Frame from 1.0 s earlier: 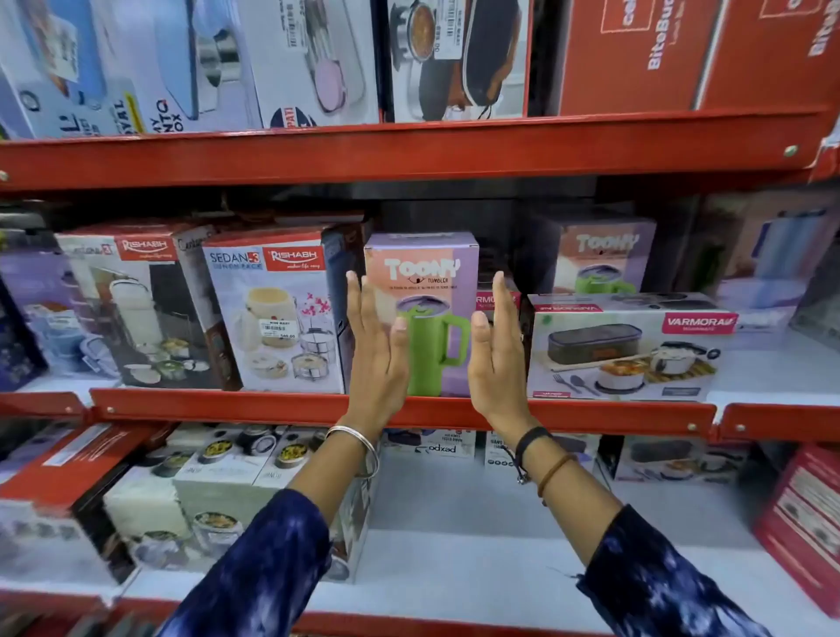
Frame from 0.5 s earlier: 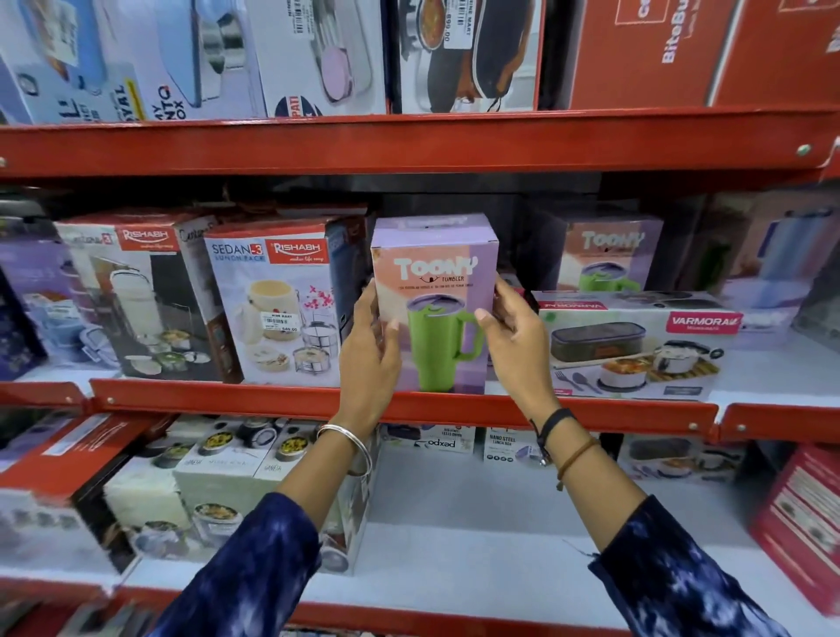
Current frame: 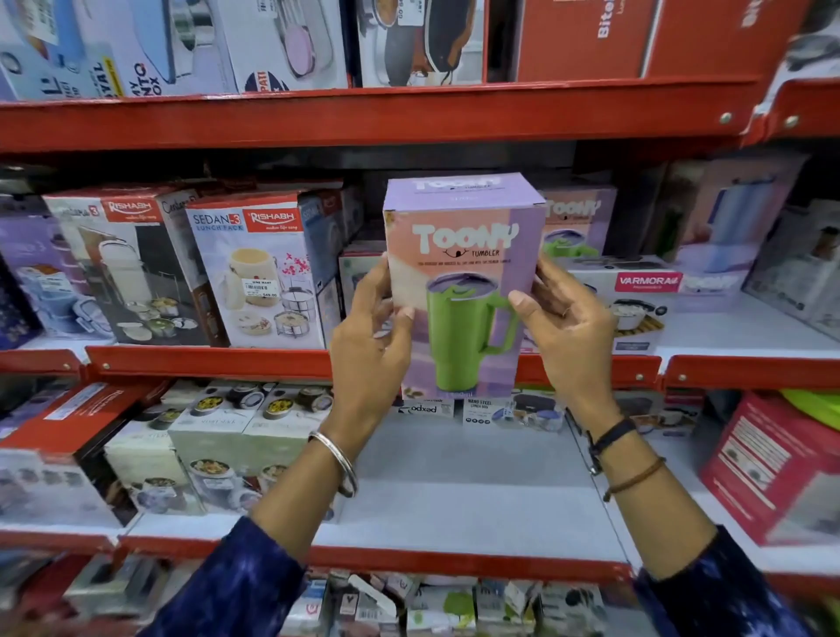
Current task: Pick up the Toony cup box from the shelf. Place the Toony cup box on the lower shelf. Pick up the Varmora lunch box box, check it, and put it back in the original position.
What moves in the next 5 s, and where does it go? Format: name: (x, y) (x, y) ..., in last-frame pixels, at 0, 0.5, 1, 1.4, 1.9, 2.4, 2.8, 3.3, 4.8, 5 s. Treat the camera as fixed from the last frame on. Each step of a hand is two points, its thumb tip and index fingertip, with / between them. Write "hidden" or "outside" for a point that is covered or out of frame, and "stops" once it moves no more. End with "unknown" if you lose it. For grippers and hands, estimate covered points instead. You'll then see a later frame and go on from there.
purple Toony green tumbler box: (462, 289) (516, 424) (508, 462) (505, 467) stops
white Varmora lunch box carton: (617, 306) (617, 306) (617, 306) (617, 306) (617, 306) (584, 304) (585, 286) (558, 324) (411, 306) (410, 307)
left hand: (409, 307)/(391, 256) (471, 446)/(457, 403) (468, 482)/(463, 449) (468, 487)/(466, 455) (497, 362)/(493, 341) (500, 315)/(491, 295) (480, 293)/(474, 269) (446, 325)/(446, 300) (407, 327)/(367, 289) (417, 339)/(396, 304)
right hand: (513, 296)/(538, 248) (563, 443)/(580, 405) (543, 479)/(552, 451) (538, 485)/(546, 463) (610, 366)/(619, 349) (675, 298)/(659, 302) (689, 286)/(692, 263) (659, 324)/(666, 309) (475, 318)/(495, 304) (494, 328)/(511, 310)

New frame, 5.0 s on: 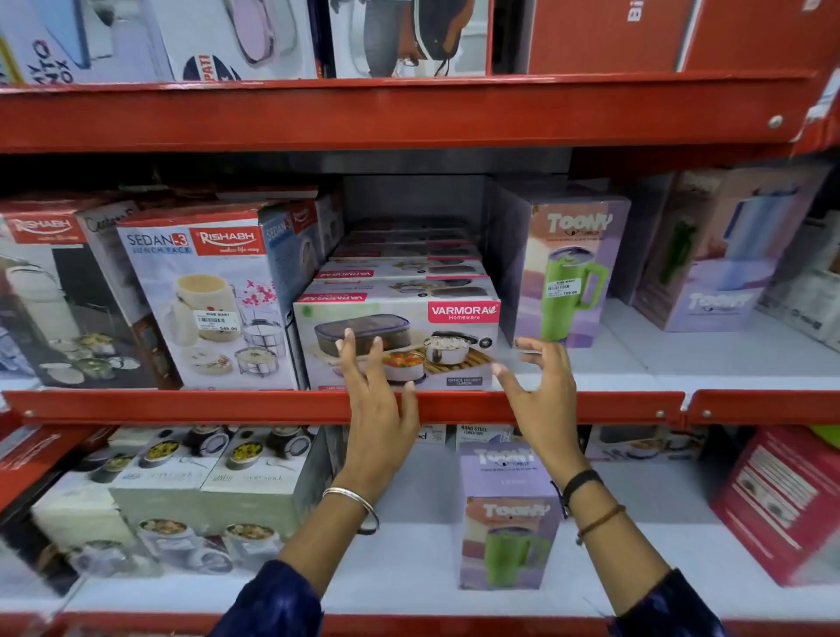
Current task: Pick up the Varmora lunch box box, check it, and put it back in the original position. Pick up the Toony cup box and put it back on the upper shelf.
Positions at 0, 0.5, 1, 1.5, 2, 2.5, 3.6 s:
purple Toony green tumbler box: (508, 520) (508, 520) (518, 525) (557, 492) (577, 460) (643, 303) (589, 298)
left hand: (408, 378)/(382, 337) (466, 531)/(452, 488) (468, 551)/(469, 511) (494, 479)/(491, 451) (509, 443)/(502, 411) (571, 317)/(554, 277) (544, 310)/(535, 278)
right hand: (497, 364)/(516, 342) (578, 520)/(578, 496) (559, 558)/(558, 525) (623, 483)/(628, 452) (651, 449)/(649, 417) (700, 329)/(728, 278) (630, 309)/(645, 285)

